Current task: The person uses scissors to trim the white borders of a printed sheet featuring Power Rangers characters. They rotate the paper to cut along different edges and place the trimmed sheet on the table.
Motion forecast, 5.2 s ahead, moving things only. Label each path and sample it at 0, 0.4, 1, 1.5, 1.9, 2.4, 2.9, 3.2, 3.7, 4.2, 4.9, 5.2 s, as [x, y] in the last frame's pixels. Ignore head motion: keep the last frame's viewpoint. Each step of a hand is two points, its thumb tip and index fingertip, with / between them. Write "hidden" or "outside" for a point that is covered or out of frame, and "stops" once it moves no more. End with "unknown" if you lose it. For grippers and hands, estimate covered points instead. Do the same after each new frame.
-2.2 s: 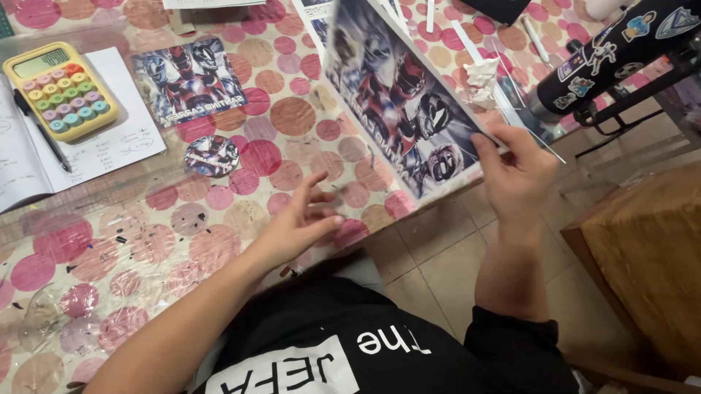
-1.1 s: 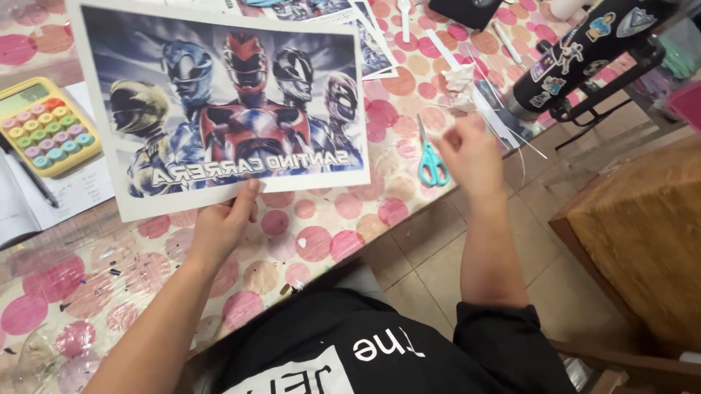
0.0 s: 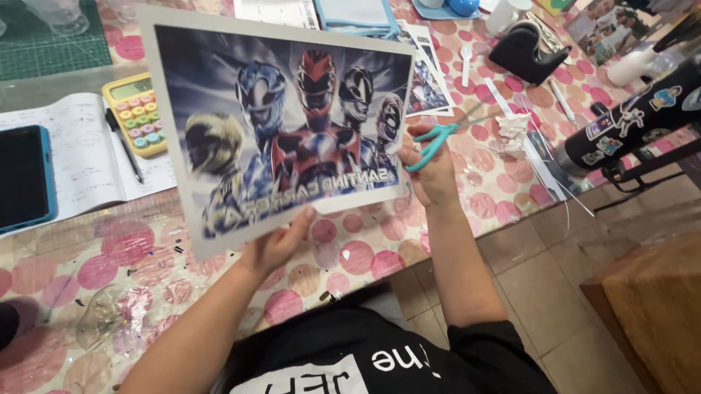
large Power Rangers printed sheet: [294, 126] [278, 146] [294, 147] [295, 142] [377, 204] [363, 206] [395, 218] [427, 243] [350, 190] [355, 139] [329, 150] [327, 144]
teal-handled scissors: [447, 131] [455, 131] [479, 154] [485, 153] [473, 141] [500, 134] [505, 135] [490, 144] [488, 148] [507, 154] [500, 143] [503, 130]
left hand: [318, 211]/[312, 228] [330, 205]/[336, 222] [317, 221]/[320, 252] [313, 203]/[318, 241] [316, 216]/[321, 189] [310, 209]/[323, 197] [334, 218]/[323, 174] [363, 272]/[374, 274] [286, 186]/[283, 176] [288, 189]/[291, 185] [340, 218]/[337, 245] [331, 213]/[337, 241]
right hand: [400, 152]/[419, 130] [397, 145]/[423, 124] [415, 152]/[447, 136] [424, 150]/[452, 135] [423, 148]/[451, 133] [433, 159]/[463, 145] [437, 198]/[466, 187] [444, 156]/[478, 145] [433, 154]/[470, 143] [446, 149]/[483, 140] [430, 146]/[466, 129] [433, 138]/[468, 120]

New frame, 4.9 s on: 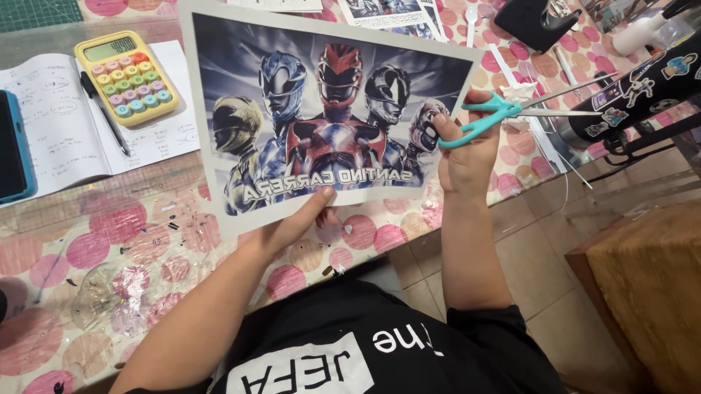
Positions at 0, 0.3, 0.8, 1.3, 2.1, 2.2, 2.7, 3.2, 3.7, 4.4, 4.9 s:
large Power Rangers printed sheet: [329, 118] [327, 111] [255, 83] [264, 98] [260, 94] [260, 94] [260, 93] [260, 94] [268, 98] [272, 99] [279, 105]
teal-handled scissors: [513, 111] [516, 97] [447, 151] [404, 187] [410, 186] [410, 186] [408, 184] [408, 183] [413, 183] [415, 183] [422, 179]
left hand: [341, 191]/[338, 219] [332, 186]/[338, 214] [295, 158]/[302, 188] [284, 157]/[287, 191] [290, 161]/[290, 191] [291, 162]/[291, 192] [287, 160]/[289, 189] [289, 161]/[291, 190] [291, 163]/[291, 197] [294, 167]/[292, 200] [298, 172]/[297, 206]
right hand: [436, 114]/[476, 96] [440, 105]/[478, 86] [428, 184]/[421, 170] [394, 221]/[383, 217] [398, 216]/[389, 217] [399, 216]/[389, 217] [396, 213]/[390, 220] [393, 214]/[392, 224] [394, 212]/[394, 221] [393, 208]/[394, 221] [395, 204]/[397, 217]

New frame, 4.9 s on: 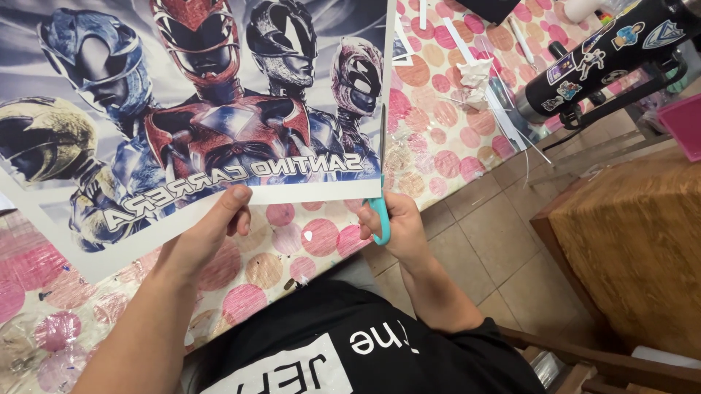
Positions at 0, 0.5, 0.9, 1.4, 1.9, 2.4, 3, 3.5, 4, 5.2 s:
large Power Rangers printed sheet: [208, 112] [220, 118] [218, 117] [230, 124] [230, 125] [241, 132] [245, 136] [243, 134] [243, 133] [247, 124]
teal-handled scissors: [382, 180] [388, 175] [387, 175] [396, 168] [396, 167] [402, 162] [410, 155] [411, 151] [412, 141] [452, 97]
left hand: [243, 186]/[247, 224] [250, 193]/[252, 228] [250, 193]/[251, 225] [257, 199]/[255, 231] [257, 200]/[256, 233] [262, 204]/[259, 236] [268, 211]/[260, 246] [270, 207]/[260, 246] [260, 204]/[248, 243] [246, 216]/[240, 203]
right hand: [356, 209]/[359, 222] [359, 210]/[364, 216] [358, 211]/[364, 215] [363, 200]/[366, 193] [359, 201]/[365, 182] [365, 195]/[371, 181] [370, 190]/[378, 175] [368, 188]/[377, 172] [377, 169]/[376, 160] [383, 128]/[415, 79]

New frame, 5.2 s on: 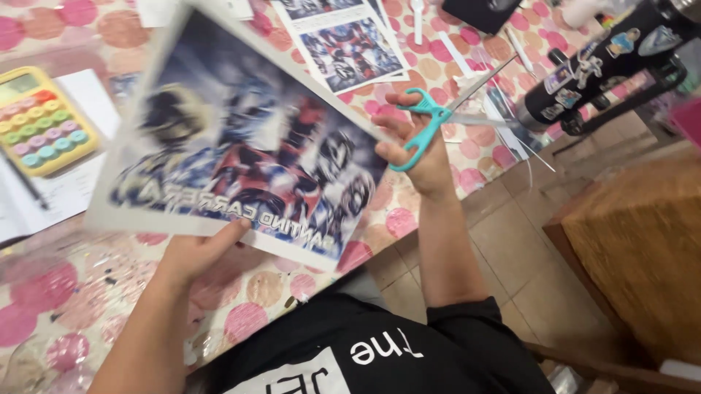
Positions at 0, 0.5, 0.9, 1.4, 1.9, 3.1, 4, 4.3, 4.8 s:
large Power Rangers printed sheet: [246, 148] [263, 127] [270, 103] [204, 87] [201, 89] [199, 89] [193, 91] stops
teal-handled scissors: [444, 115] [410, 110] [429, 103] [352, 220] [348, 215] stops
left hand: [248, 235]/[243, 222] [228, 204]/[207, 153] [229, 198]/[222, 196] [184, 176]/[176, 170] [201, 183]/[181, 170] stops
right hand: [377, 147]/[406, 98] [339, 130]/[376, 105] [363, 118]/[391, 93] [345, 255]/[336, 253] [338, 247]/[335, 254] [341, 248]/[337, 253] [334, 248]/[334, 258] stops

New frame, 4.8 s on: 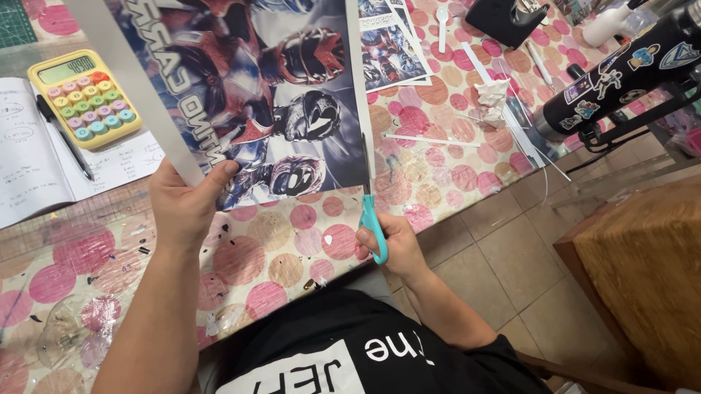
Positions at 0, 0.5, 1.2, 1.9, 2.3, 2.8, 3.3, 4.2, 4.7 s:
large Power Rangers printed sheet: [235, 74] [257, 81] [264, 89] [262, 88] [261, 88] [279, 96] [280, 97] [288, 104] [296, 110]
teal-handled scissors: [368, 201] [374, 194] [380, 194] [381, 190] [380, 189] [387, 183] [387, 183] [396, 177] [400, 174]
left hand: [235, 166]/[217, 146] [245, 172]/[227, 152] [242, 176]/[228, 163] [248, 176]/[230, 156] [247, 176]/[229, 156] [255, 179]/[240, 171] [255, 180]/[242, 172] [264, 191]/[251, 176] [267, 196]/[254, 182]
right hand: [353, 232]/[353, 243] [357, 227]/[358, 235] [361, 227]/[360, 232] [360, 219]/[361, 229] [359, 218]/[361, 230] [360, 219]/[366, 224] [364, 217]/[367, 221] [364, 217]/[370, 202] [368, 212]/[373, 207]

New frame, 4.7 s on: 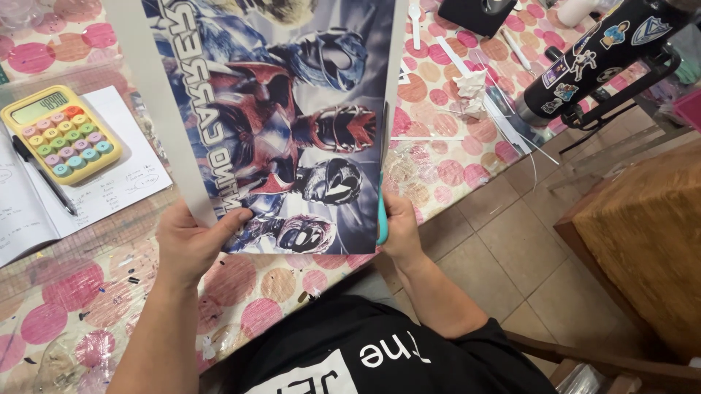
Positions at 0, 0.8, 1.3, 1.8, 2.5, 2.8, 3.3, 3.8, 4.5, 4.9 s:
large Power Rangers printed sheet: [268, 123] [275, 129] [280, 127] [278, 125] [296, 138] [303, 143] [284, 177] [291, 194] [287, 194] [292, 203]
teal-handled scissors: [382, 175] [387, 172] [394, 165] [393, 162] [405, 154] [405, 184] [387, 182] [390, 174] [387, 173] [392, 168]
left hand: [248, 212]/[234, 198] [252, 215]/[237, 204] [261, 220]/[247, 219] [260, 218]/[246, 215] [264, 228]/[253, 225] [283, 237]/[271, 229] [247, 212]/[248, 214] [251, 221]/[250, 223] [255, 214]/[252, 216] [263, 218]/[258, 226]
right hand: [354, 215]/[359, 210] [356, 208]/[364, 208] [357, 206]/[366, 190] [356, 199]/[365, 189] [362, 191]/[372, 175] [368, 190]/[375, 181] [352, 210]/[356, 196] [357, 208]/[362, 191] [354, 207]/[358, 193] [360, 208]/[365, 190]

